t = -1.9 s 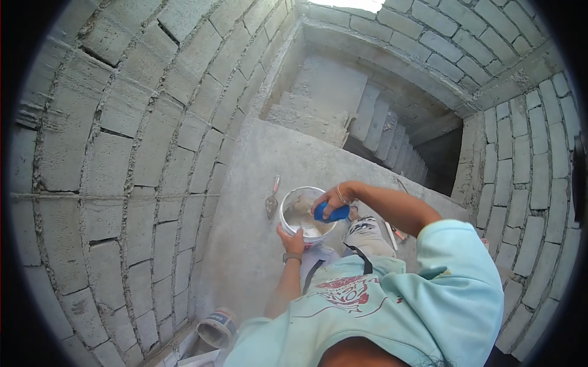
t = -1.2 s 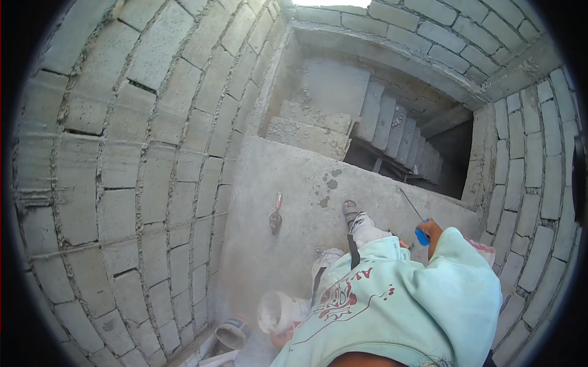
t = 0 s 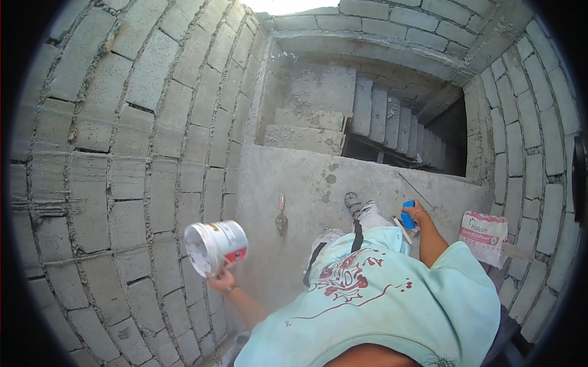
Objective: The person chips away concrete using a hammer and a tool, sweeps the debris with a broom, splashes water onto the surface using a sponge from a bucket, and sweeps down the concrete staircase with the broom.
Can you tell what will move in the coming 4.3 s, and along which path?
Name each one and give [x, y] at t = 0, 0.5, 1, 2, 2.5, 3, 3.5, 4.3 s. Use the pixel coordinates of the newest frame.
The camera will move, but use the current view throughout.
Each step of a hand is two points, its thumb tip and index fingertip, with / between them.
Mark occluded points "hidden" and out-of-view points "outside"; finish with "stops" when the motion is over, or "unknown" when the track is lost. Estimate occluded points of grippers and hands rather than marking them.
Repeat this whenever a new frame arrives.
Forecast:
small white bucket with red label: [217, 247] [246, 281] [240, 177] [290, 209] [279, 274] [354, 331] [372, 326] outside
blue sponge: [409, 216] [406, 262] [403, 285] [408, 229] [420, 218] [333, 178] [310, 242] [245, 346]
left hand: [211, 270]/[209, 268] [246, 264]/[236, 266] [207, 192]/[215, 189] [304, 200]/[285, 195] [272, 279]/[274, 280] [349, 336]/[350, 334] [369, 330]/[377, 326] outside
right hand: [402, 211]/[411, 202] [403, 253]/[412, 251] [402, 277]/[411, 275] [402, 227]/[413, 216] [413, 211]/[419, 205] [321, 183]/[322, 170] [305, 251]/[302, 239] [248, 350]/[244, 347]

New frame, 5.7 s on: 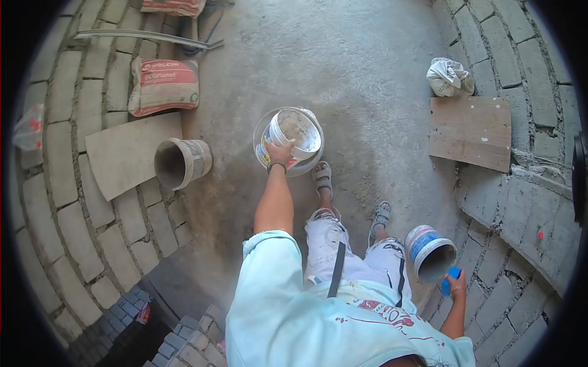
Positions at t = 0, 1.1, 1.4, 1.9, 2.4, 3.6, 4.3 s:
small white bucket with red label: [292, 137] [293, 139] [293, 132] [332, 167] [402, 313] [416, 366] [415, 364]
blue sponge: [450, 281] [383, 345] [391, 320] [394, 299] [409, 312] outside outside
left hand: [294, 142]/[280, 143] [306, 135]/[291, 133] [283, 137]/[283, 137] [298, 186]/[298, 174] [402, 306]/[406, 300] [419, 363]/[422, 360] [417, 365]/[420, 364]
right hand: [447, 278]/[457, 269] [382, 341]/[396, 339] [389, 316]/[401, 314] [391, 297]/[404, 298] [399, 314]/[415, 312] outside/[420, 366] outside

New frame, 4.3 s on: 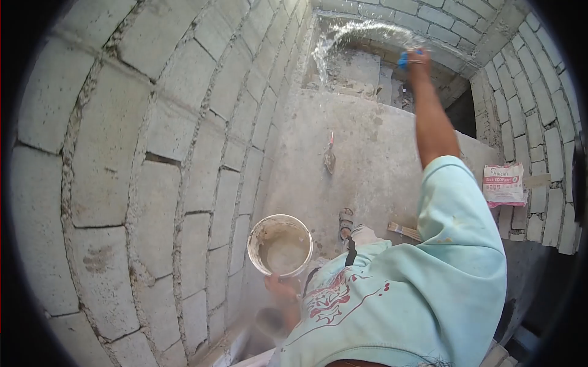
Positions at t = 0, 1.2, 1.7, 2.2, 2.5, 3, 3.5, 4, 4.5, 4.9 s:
small white bucket with red label: [280, 247] [321, 95] [364, 80] [379, 57] [377, 57] [386, 54] [378, 67] [379, 74] [361, 100] [344, 83]
blue sponge: [405, 61] [448, 6] [460, 22] [467, 30] [444, 124] [451, 103] [393, 55] [360, 109] [357, 148] [389, 10]
left hand: [280, 274]/[274, 272] [301, 106]/[298, 105] [348, 86]/[342, 83] [368, 60]/[362, 61] [366, 59]/[361, 60] [374, 55]/[369, 55] [367, 75]/[364, 73] [368, 79]/[360, 80] [351, 111]/[345, 114] [342, 95]/[335, 98]
right hand: [402, 54]/[408, 53] outside [359, 99]/[350, 96] [464, 17]/[468, 21] [451, 89]/[456, 96] [455, 75]/[458, 78] [408, 19]/[410, 19] [377, 81]/[369, 68] [365, 119]/[351, 120] [383, 0]/outside

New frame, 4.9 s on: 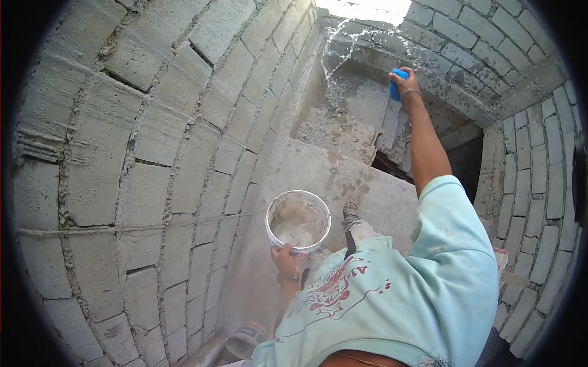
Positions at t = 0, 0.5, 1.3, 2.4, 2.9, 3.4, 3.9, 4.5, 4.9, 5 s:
small white bucket with red label: [298, 223] [320, 203] [330, 208] [303, 232] [285, 247] [260, 261] [269, 266] [272, 225] [282, 228] [282, 228]
blue sponge: [397, 84] [419, 235] [322, 230] [326, 218] [324, 157] [283, 228] stops
left hand: [289, 244]/[283, 243] [310, 223]/[304, 223] [321, 228]/[314, 228] [291, 254]/[286, 252] [273, 266]/[269, 265] [259, 275]/[261, 272] [269, 277]/[266, 275] [281, 232]/[278, 236] [286, 252]/[287, 255] [286, 263]/[286, 266]
right hand: [389, 81]/[396, 75] [416, 226]/[411, 223] [329, 230]/[321, 222] [301, 233]/[296, 226] [288, 195]/[295, 176] [355, 228]/[357, 224] [400, 273]/[401, 273] [416, 320]/[416, 321] [392, 306]/[390, 308] [386, 300]/[383, 302]

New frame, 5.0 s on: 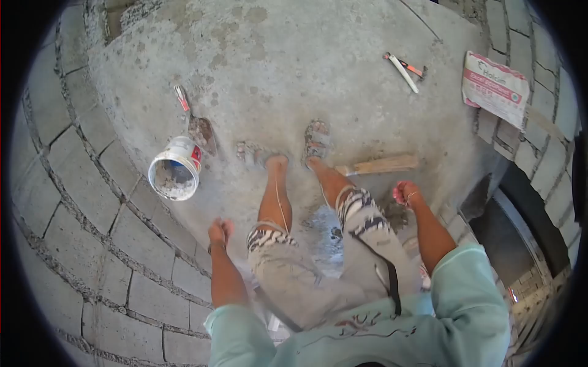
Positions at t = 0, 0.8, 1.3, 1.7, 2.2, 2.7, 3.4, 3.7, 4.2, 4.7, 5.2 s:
stick broom: [379, 166] [375, 165] [396, 167] [419, 93] hidden hidden hidden outside hidden hidden hidden
left hand: [217, 217]/[221, 217] [203, 189]/[198, 186] [217, 247]/[215, 243] [126, 203]/[126, 193] unknown
right hand: [397, 186]/[395, 189] [355, 158]/[347, 164] [388, 174]/[386, 174] [419, 154]/[420, 141] unknown

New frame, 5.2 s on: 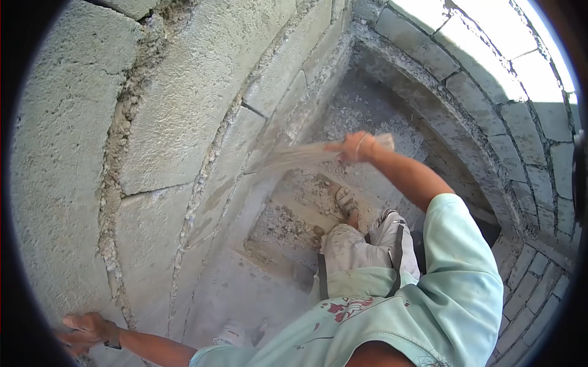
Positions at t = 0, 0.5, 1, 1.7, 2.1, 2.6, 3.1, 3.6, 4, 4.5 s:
stick broom: [326, 151] [381, 116] [381, 79] [472, 161] [449, 116] [482, 179] [479, 171] [476, 163] [500, 215] [467, 157]
right hand: [345, 163]/[333, 152] [394, 139]/[401, 128] [379, 78]/[379, 75] [467, 163]/[468, 158] [451, 119]/[446, 115] [488, 187]/[486, 186] unknown

